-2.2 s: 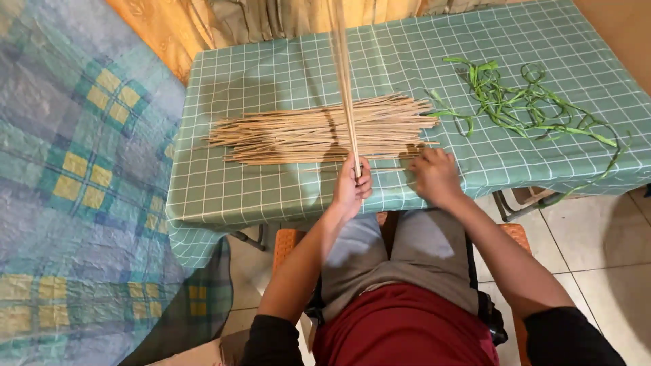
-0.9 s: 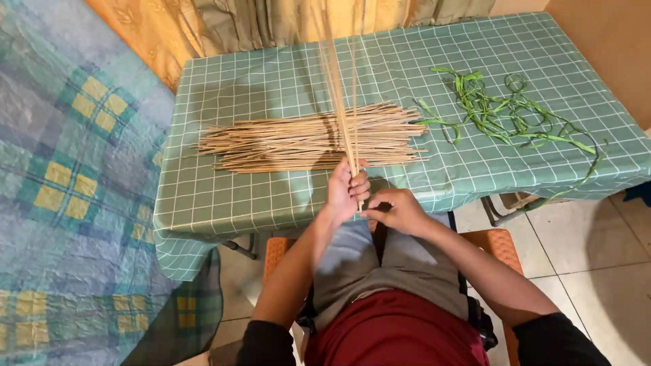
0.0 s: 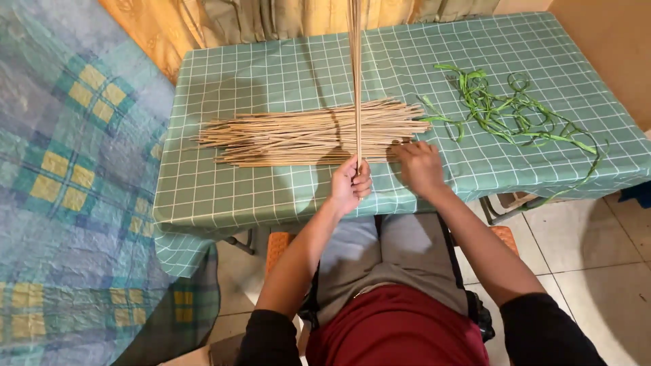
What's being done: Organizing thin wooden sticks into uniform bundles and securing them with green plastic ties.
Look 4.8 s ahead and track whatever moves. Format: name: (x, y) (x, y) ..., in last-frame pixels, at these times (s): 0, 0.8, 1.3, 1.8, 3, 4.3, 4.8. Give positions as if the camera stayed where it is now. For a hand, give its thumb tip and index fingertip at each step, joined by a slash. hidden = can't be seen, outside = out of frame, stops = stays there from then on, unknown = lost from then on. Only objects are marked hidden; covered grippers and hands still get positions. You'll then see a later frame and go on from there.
bundle of thin wooden sticks: (357, 91) (351, 89) (348, 85) (358, 91) (342, 101) (328, 100) (358, 98)
thin wooden stick: hidden hidden (415, 90) (365, 88) hidden hidden hidden
left hand: (357, 153)/(365, 171) (355, 153)/(363, 173) (352, 152)/(361, 173) (368, 157)/(375, 170) (348, 155)/(365, 169) (353, 140)/(365, 150) (358, 152)/(377, 171)
right hand: (400, 155)/(394, 153) (404, 148)/(400, 149) (439, 142)/(438, 141) (374, 181)/(371, 179) (389, 139)/(388, 139) (404, 186)/(397, 180) (398, 161)/(399, 154)

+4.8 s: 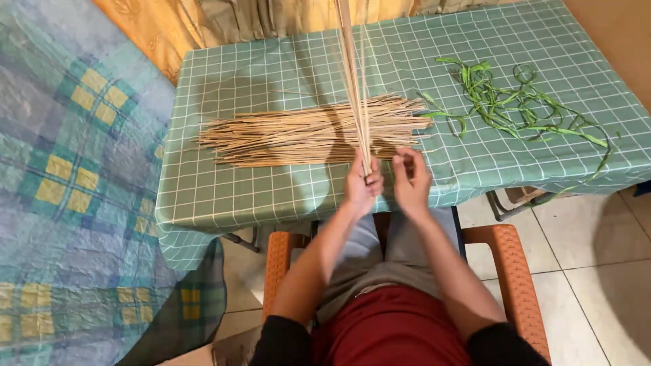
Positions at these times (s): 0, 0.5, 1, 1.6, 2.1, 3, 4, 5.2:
bundle of thin wooden sticks: (355, 94) (340, 94) (356, 94) (347, 100) (344, 88) stops
thin wooden stick: hidden hidden (360, 104) (352, 120) hidden hidden hidden hidden
thin wooden stick: hidden hidden hidden hidden hidden hidden (362, 108) (417, 76)
left hand: (356, 148)/(376, 168) (344, 144)/(360, 165) (347, 147)/(379, 157) (352, 145)/(366, 166) (343, 145)/(363, 164) (347, 145)/(363, 166) stops
right hand: (397, 157)/(399, 149) (402, 153)/(398, 149) (378, 183)/(372, 183) (364, 229)/(363, 217) (367, 179)/(376, 179) (438, 148)/(431, 148) (438, 155)/(436, 155) (418, 166)/(415, 169)

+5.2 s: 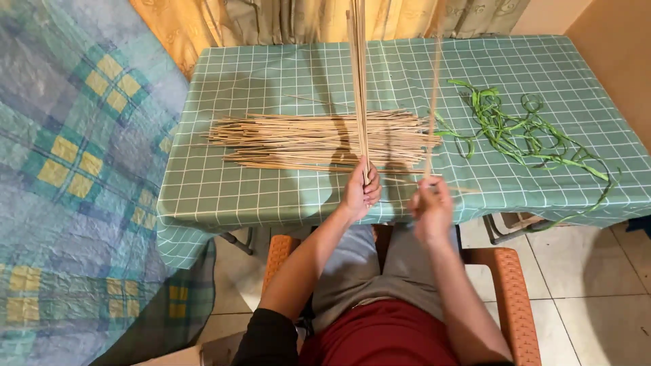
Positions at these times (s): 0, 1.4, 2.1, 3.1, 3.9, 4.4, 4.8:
bundle of thin wooden sticks: (361, 97) (359, 114) (363, 110) (361, 106) (368, 106) (363, 111) (358, 113)
thin wooden stick: hidden hidden hidden (385, 133) (370, 135) (368, 140) hidden
left hand: (362, 155)/(372, 176) (369, 156)/(375, 176) (363, 157)/(374, 175) (358, 157)/(375, 176) (376, 158)/(379, 174) (374, 158)/(377, 174) (370, 157)/(375, 172)
right hand: (427, 181)/(424, 183) (368, 231)/(373, 225) (376, 219)/(386, 213) (428, 165)/(427, 164) (372, 205)/(380, 181) (374, 249)/(376, 201) (371, 212)/(385, 193)

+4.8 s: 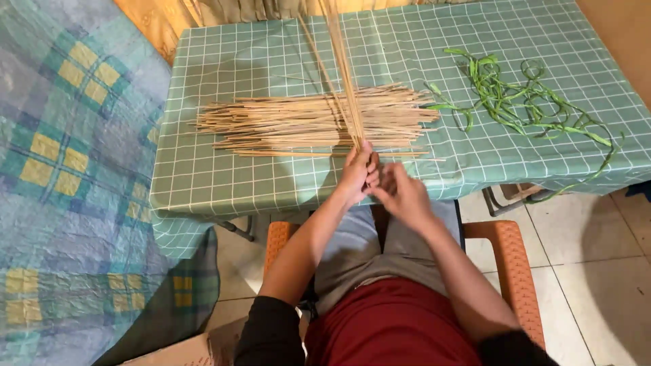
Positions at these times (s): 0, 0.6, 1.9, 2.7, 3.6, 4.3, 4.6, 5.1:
bundle of thin wooden sticks: (349, 89) (354, 84) (360, 77) (361, 80) (363, 87) (357, 93) (363, 92) (364, 96)
thin wooden stick: hidden hidden (456, 72) (377, 89) hidden hidden hidden hidden
thin wooden stick: hidden hidden hidden (343, 156) (390, 128) (412, 106) (357, 116) hidden
left hand: (364, 137)/(370, 151) (352, 135)/(370, 153) (364, 135)/(374, 153) (375, 142)/(380, 155) (353, 136)/(375, 154) (358, 135)/(378, 147) (385, 142)/(385, 158) (376, 139)/(378, 165)
right hand: (368, 194)/(381, 173) (415, 158)/(416, 153) (435, 155)/(430, 153) (394, 174)/(393, 173) (441, 157)/(437, 149) (400, 172)/(401, 146) (383, 189)/(383, 164) (365, 209)/(380, 191)

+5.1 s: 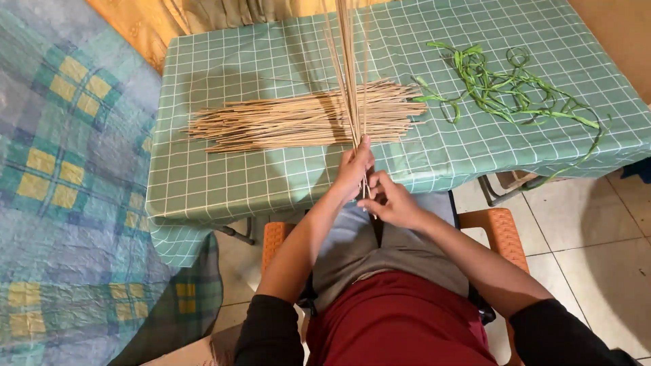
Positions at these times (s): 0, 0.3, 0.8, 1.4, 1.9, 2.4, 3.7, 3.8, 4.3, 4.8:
bundle of thin wooden sticks: (352, 94) (349, 94) (342, 95) (360, 92) (365, 91) (337, 84) (348, 89) (347, 90) (336, 96) (339, 92)
left hand: (366, 135)/(370, 161) (359, 132)/(367, 153) (351, 131)/(363, 151) (356, 132)/(372, 150) (363, 136)/(373, 149) (347, 132)/(362, 143) (370, 137)/(369, 149) (367, 140)/(368, 150) (352, 134)/(361, 152) (349, 137)/(366, 151)
right hand: (359, 205)/(373, 186) (362, 226)/(373, 193) (363, 208)/(377, 202) (366, 193)/(378, 191) (370, 190)/(382, 185) (394, 143)/(390, 136) (371, 183)/(368, 174) (373, 183)/(370, 175) (382, 219)/(388, 203) (368, 191)/(383, 187)

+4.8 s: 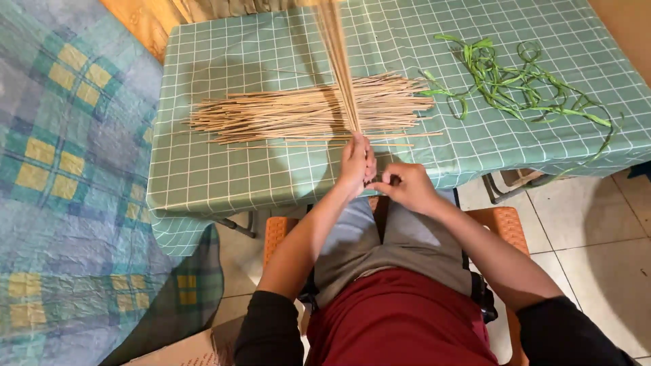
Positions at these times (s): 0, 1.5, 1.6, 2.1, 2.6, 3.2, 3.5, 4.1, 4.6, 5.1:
bundle of thin wooden sticks: (344, 85) (348, 70) (350, 68) (346, 75) (358, 75) (357, 79) (363, 76) (353, 84) (362, 83) (365, 76)
thin wooden stick: (366, 137) (366, 137) (366, 137) (366, 137) (351, 142) (396, 73) (348, 103) hidden hidden hidden
left hand: (353, 132)/(370, 147) (372, 134)/(369, 147) (382, 139)/(375, 148) (372, 135)/(373, 150) (351, 129)/(373, 147) (372, 133)/(372, 149) (371, 134)/(375, 155) (349, 131)/(371, 152) (351, 133)/(374, 153) (356, 132)/(373, 153)
right hand: (371, 187)/(386, 184) (392, 176)/(386, 160) (381, 184)/(375, 173) (396, 156)/(395, 153) (422, 147)/(417, 143) (407, 152)/(401, 145) (372, 176)/(375, 167) (371, 206)/(378, 195) (372, 190)/(385, 183) (398, 156)/(394, 144)

